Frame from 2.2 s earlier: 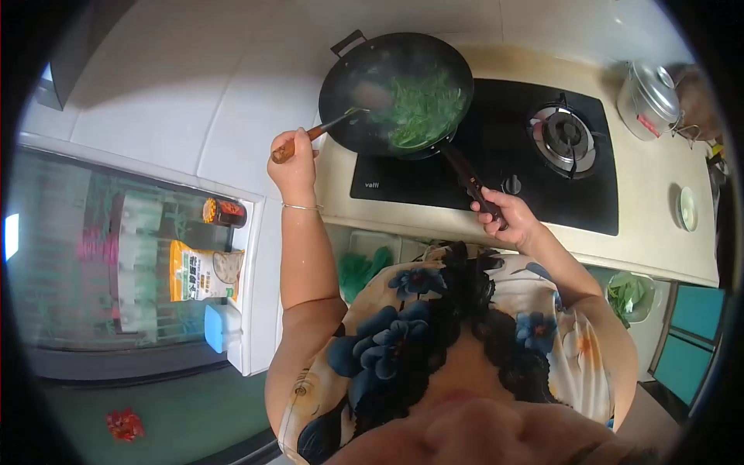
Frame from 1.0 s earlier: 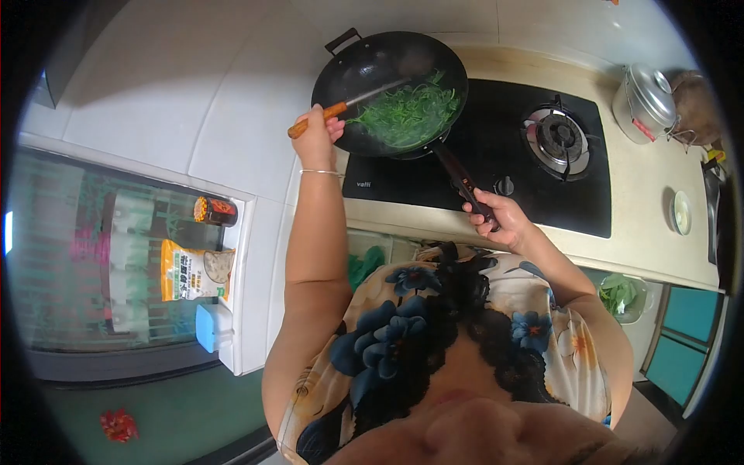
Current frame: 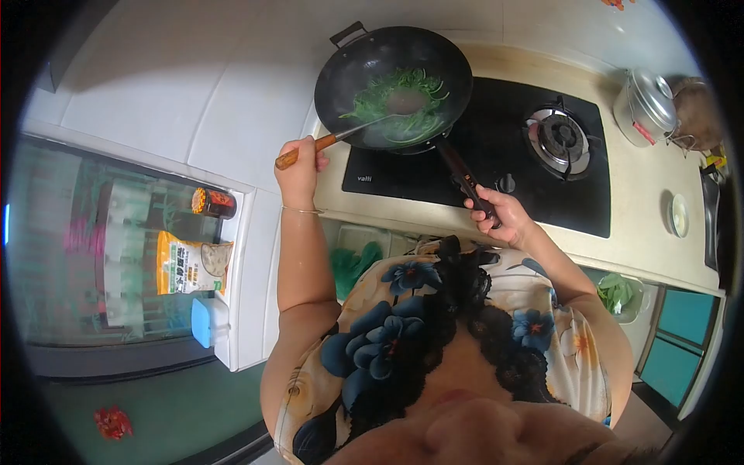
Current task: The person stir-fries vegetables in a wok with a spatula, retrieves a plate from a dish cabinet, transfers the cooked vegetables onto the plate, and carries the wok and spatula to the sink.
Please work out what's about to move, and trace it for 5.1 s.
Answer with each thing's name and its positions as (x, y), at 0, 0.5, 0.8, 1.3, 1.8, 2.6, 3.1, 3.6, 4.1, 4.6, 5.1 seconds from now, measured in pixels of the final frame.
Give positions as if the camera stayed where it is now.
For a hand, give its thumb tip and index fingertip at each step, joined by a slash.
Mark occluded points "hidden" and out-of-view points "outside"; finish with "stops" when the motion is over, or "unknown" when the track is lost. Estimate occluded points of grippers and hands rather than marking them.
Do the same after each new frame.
metal spatula with wooden handle: (348, 133) (330, 126) (341, 143) (354, 116) (324, 99) (347, 102) (345, 112) (339, 128) (329, 134) (345, 132) (369, 128)
stir-fried green vegetables: (398, 105) (399, 100) (390, 94) (377, 94) (395, 98) (402, 109) (394, 107) (383, 106) (392, 109) (401, 104) (396, 103)
left hand: (309, 137)/(312, 144) (286, 125)/(289, 131) (304, 158)/(306, 157) (314, 128)/(316, 124) (294, 90)/(294, 100) (304, 90)/(305, 99) (310, 119)/(312, 124) (306, 138)/(308, 142) (305, 152)/(306, 156) (326, 154)/(326, 155) (344, 148)/(344, 147)

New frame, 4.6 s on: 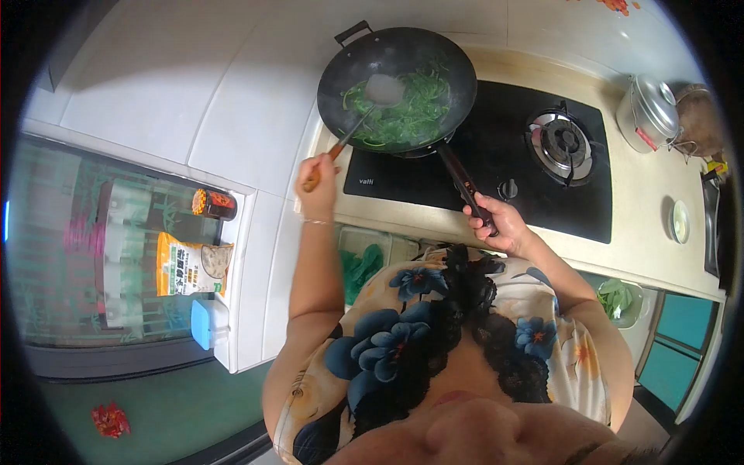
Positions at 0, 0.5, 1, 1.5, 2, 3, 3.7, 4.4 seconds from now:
metal spatula with wooden handle: (348, 136) (372, 132) (377, 145) (351, 136) (351, 126) (366, 57) (339, 71) (385, 101)
stir-fried green vegetables: (405, 109) (400, 108) (385, 108) (390, 107) (403, 113) (427, 99) (428, 81) (402, 76)
left hand: (328, 158)/(328, 160) (346, 153)/(347, 152) (346, 156)/(348, 159) (321, 137)/(322, 146) (331, 141)/(329, 142) (349, 1)/(338, 6) (304, 19)/(297, 34) (378, 128)/(378, 118)

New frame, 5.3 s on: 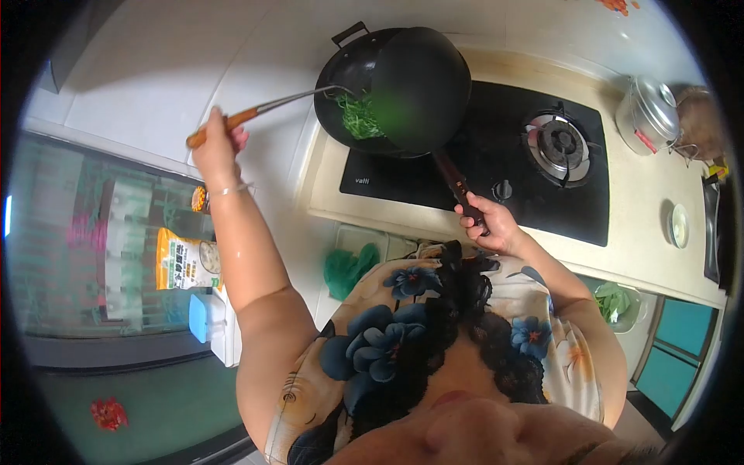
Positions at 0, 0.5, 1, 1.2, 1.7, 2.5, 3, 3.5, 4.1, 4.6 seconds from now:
metal spatula with wooden handle: (274, 103) (323, 143) (337, 148) (351, 156) (399, 171) (629, 326) (705, 328) hidden hidden hidden
black wok with long handle: (393, 92) (391, 93) (394, 91) (395, 91) (377, 81) stops
stir-fried green vegetables: (366, 115) (412, 105) (409, 103) (409, 109) stops
left hand: (217, 109)/(227, 119) (270, 163)/(283, 168) (289, 201)/(294, 184) (327, 211)/(324, 181) (388, 223)/(397, 213) (568, 407)/(574, 381) (707, 323)/(704, 317) unknown
right hand: (471, 194)/(466, 198) (470, 193)/(463, 196) (474, 196)/(464, 203) (478, 201)/(464, 206) (518, 230)/(505, 235) (616, 380)/(614, 380) (677, 372)/(676, 370) unknown

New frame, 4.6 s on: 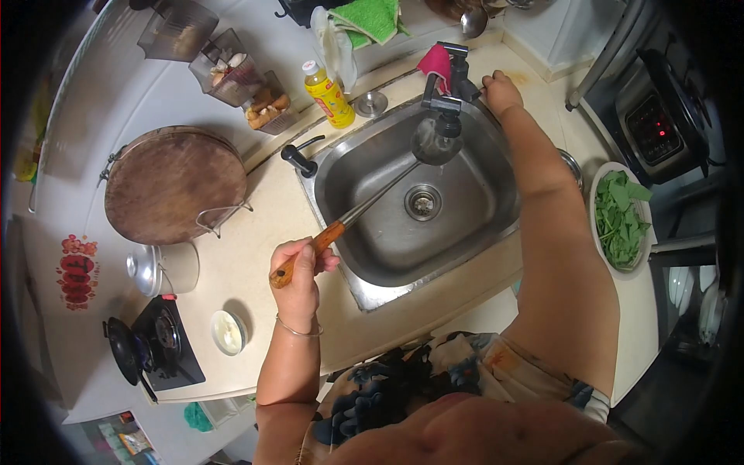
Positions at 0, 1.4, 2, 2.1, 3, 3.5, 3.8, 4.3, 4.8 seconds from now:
metal spatula with wooden handle: (364, 206) (195, 367) (141, 419) (140, 426) (134, 440) (125, 420) (118, 397) (109, 400) (114, 402)
faucet lever: (484, 88) (468, 106) (468, 106) (468, 106) hidden hidden hidden hidden hidden
left hand: (304, 248)/(306, 242) (171, 409)/(173, 402) (138, 443)/(139, 437) (136, 447)/(137, 441) (131, 452)/(132, 449) (121, 428)/(122, 426) (114, 401)/(115, 400) (106, 402)/(106, 400) (117, 405)/(116, 405)
right hand: (486, 91)/(486, 85) (445, 205)/(456, 186) (345, 330)/(350, 315) (320, 362)/(325, 350) (217, 442)/(219, 440) (187, 423)/(191, 421) (160, 402)/(162, 399) (145, 395)/(150, 398) (145, 397)/(147, 397)

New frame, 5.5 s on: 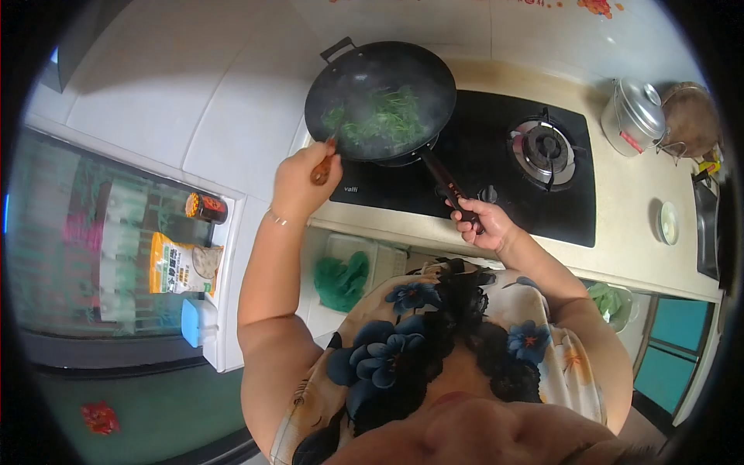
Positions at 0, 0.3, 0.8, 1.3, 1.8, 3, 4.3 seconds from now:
metal spatula with wooden handle: (334, 139) (364, 127) (323, 139) (313, 137) (357, 150) (350, 142) (332, 165)
stir-fried green vegetables: (384, 117) (380, 120) (377, 115) (392, 109) (384, 118) (393, 119) (398, 108)
left hand: (336, 160)/(330, 154) (347, 151)/(342, 142) (313, 143)/(310, 143) (294, 149)/(292, 151) (334, 160)/(333, 163) (318, 151)/(319, 155) (312, 186)/(307, 186)

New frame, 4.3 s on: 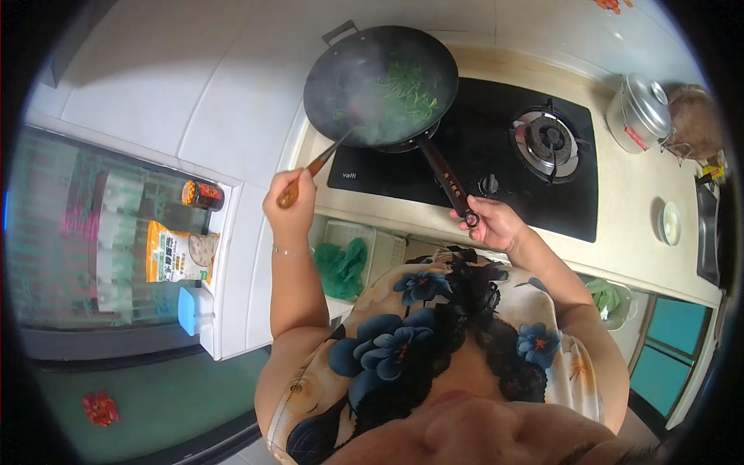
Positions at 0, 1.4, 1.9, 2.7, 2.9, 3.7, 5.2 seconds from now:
metal spatula with wooden handle: (329, 152) (327, 141) (327, 138) (335, 112) (324, 136) (344, 137) (314, 100)
stir-fried green vegetables: (400, 95) (389, 106) (390, 104) (383, 107) (388, 109) (396, 108) (395, 106)
left hand: (308, 174)/(303, 173) (313, 159)/(310, 160) (307, 148)/(305, 153) (311, 117)/(311, 120) (290, 137)/(292, 143) (317, 147)/(318, 152) (294, 109)/(291, 110)

